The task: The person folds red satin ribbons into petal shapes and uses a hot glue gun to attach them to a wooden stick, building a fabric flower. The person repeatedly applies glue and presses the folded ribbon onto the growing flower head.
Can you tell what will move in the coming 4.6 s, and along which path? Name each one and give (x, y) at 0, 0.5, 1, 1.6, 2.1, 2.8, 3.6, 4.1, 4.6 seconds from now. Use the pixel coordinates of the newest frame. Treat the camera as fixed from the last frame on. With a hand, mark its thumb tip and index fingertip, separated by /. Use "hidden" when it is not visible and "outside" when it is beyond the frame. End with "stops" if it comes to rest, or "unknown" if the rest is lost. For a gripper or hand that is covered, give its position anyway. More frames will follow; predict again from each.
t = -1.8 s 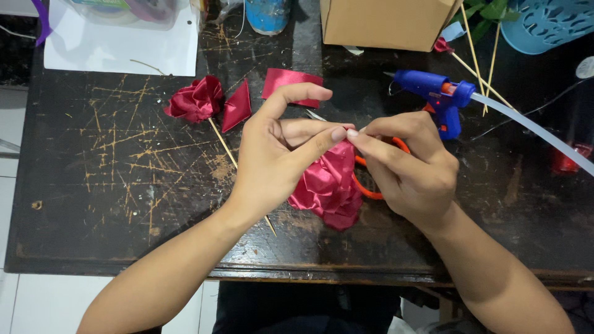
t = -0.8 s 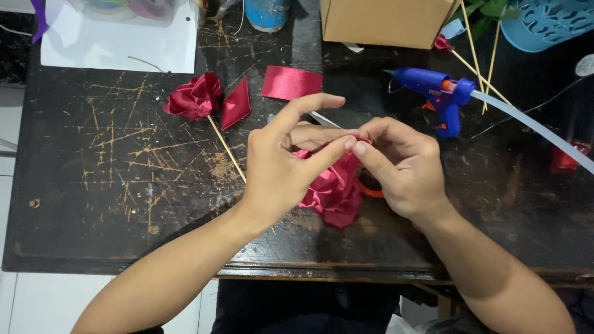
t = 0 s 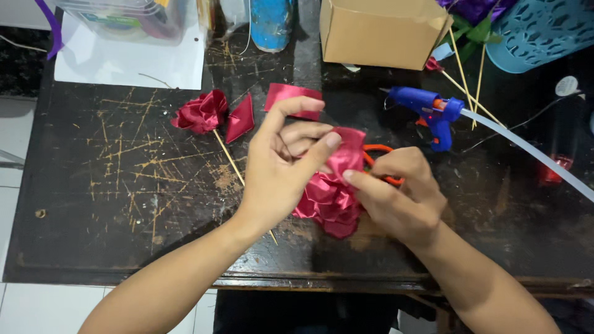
folded red satin petal: (346, 151) (344, 141) (351, 148) (357, 160) (354, 160) (352, 136) (366, 152) (342, 173) (342, 173)
red satin ribbon piece: (293, 98) (293, 98) (293, 98) (293, 98) (293, 98) (293, 98) (293, 98) (295, 105) (295, 85)
left hand: (337, 140)/(320, 111) (344, 157)/(322, 113) (349, 168)/(331, 113) (354, 175)/(339, 121) (357, 168)/(342, 126) (349, 154)/(326, 108) (308, 115)/(299, 90) (291, 124)/(292, 123) (277, 103)/(291, 71)
right hand: (351, 174)/(349, 175) (348, 168)/(348, 169) (351, 170)/(367, 164) (354, 180)/(356, 147) (357, 165)/(360, 164) (362, 154)/(371, 126) (375, 146)/(365, 142) (386, 158)/(404, 178) (418, 125)/(437, 109)

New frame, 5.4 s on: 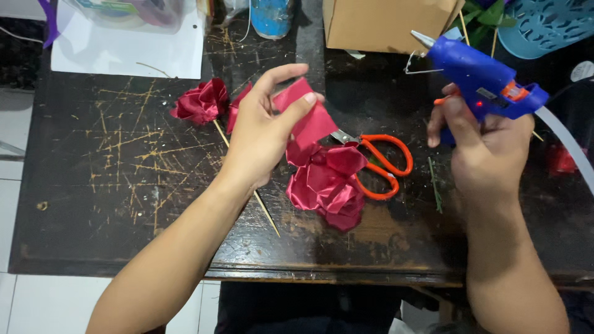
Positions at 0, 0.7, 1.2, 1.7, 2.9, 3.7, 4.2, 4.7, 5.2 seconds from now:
red satin ribbon piece: (305, 113) (324, 115) (328, 109) (346, 120) (342, 117) (324, 95) (323, 97) (337, 108) (372, 137)
blue hot glue gun: (478, 79) (456, 120) (451, 123) (455, 118) (458, 120) (431, 137) (423, 138) (420, 86) (426, 88)
left hand: (312, 97)/(306, 68) (312, 105)/(320, 101) (319, 111)/(295, 117) (334, 126)/(339, 110) (331, 126)/(336, 106) (319, 113)/(316, 86) (317, 113)/(316, 86) (332, 125)/(333, 97) (360, 149)/(367, 127)
right hand: (449, 93)/(445, 94) (425, 123)/(441, 116) (420, 131)/(439, 118) (425, 126)/(448, 114) (423, 129)/(442, 116) (398, 154)/(422, 152) (394, 156)/(412, 151) (415, 107)/(432, 94) (392, 141)/(399, 118)

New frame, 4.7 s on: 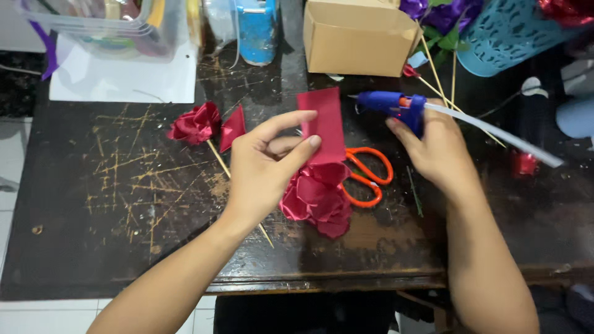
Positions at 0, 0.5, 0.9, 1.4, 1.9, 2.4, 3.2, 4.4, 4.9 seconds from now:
red satin ribbon piece: (321, 126) (354, 150) (351, 159) (344, 166) (333, 180) (336, 184) (335, 190) (358, 147) (362, 144)
left hand: (318, 141)/(317, 117) (344, 161)/(348, 142) (344, 163)/(351, 145) (342, 161)/(344, 137) (338, 157)/(337, 146) (342, 164)/(341, 155) (347, 164)/(333, 140) (343, 165)/(344, 147) (350, 172)/(341, 142)
right hand: (391, 123)/(405, 110) (372, 153)/(376, 133) (367, 152)/(374, 146) (366, 157)/(361, 153) (352, 167)/(344, 167) (347, 168)/(346, 167) (345, 178)/(346, 178) (360, 169)/(368, 164) (360, 166)/(367, 164)

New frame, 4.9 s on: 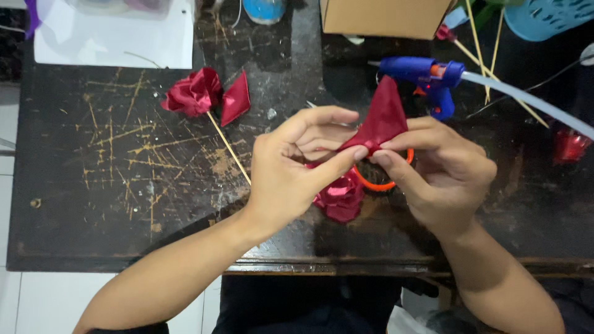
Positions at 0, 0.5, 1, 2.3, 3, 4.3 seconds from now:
red satin ribbon piece: (380, 121) (383, 134) (380, 141) (350, 123) (346, 132) (344, 120)
blue hot glue gun: (425, 75) (425, 75) (425, 75) (434, 77) (442, 123) (455, 127)
left hand: (364, 155)/(354, 119) (365, 157)/(358, 124) (367, 156)/(356, 125) (330, 112)/(327, 105) (334, 127)/(341, 111) (335, 130)/(339, 103)
right hand: (375, 147)/(385, 145) (375, 151)/(390, 124) (378, 139)/(370, 140) (424, 104)/(422, 90) (414, 142)/(432, 125) (420, 137)/(432, 141)

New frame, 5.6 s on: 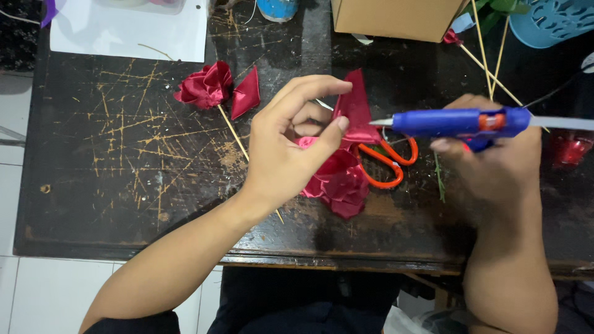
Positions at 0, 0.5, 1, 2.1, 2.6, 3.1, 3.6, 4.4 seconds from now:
red satin ribbon piece: (354, 113) (351, 133) (363, 157) (362, 159) (365, 151) (366, 158) (354, 141) (374, 131)
blue hot glue gun: (459, 124) (452, 77) (461, 78) stops
left hand: (343, 117)/(346, 92) (344, 116)/(345, 97) (372, 144)/(365, 121) (370, 137)/(359, 103) (366, 137)/(351, 108) (375, 145)/(363, 120) (352, 117)/(336, 101) (370, 146)/(349, 100)
right hand: (429, 139)/(444, 132) (437, 96)/(462, 99) (385, 138)/(387, 117) (385, 140)/(375, 141) (387, 149)/(382, 125) (374, 149)/(374, 146) (378, 162)/(375, 160) (370, 155)/(373, 158)

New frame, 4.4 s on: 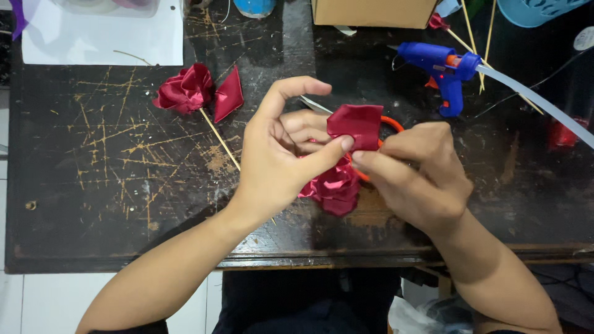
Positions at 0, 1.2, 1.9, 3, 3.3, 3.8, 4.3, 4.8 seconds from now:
red satin ribbon piece: (355, 127) (366, 140) (369, 144) (283, 62) (317, 99) (323, 101) stops
blue hot glue gun: (442, 64) (442, 64) (442, 64) (442, 64) (433, 69) (440, 119) (429, 122) (436, 122)
left hand: (352, 144)/(327, 96) (361, 155)/(339, 112) (362, 156)/(342, 99) (275, 69)/(265, 65) (325, 110)/(324, 88) (330, 116)/(329, 88) (331, 118)/(330, 89) (329, 120)/(336, 91)
right hand: (354, 153)/(357, 155) (367, 155)/(378, 145) (395, 143)/(387, 144) (428, 135)/(483, 163) (422, 101)/(434, 85) (405, 127)/(420, 119) (399, 132)/(427, 134) (400, 130)/(432, 137)

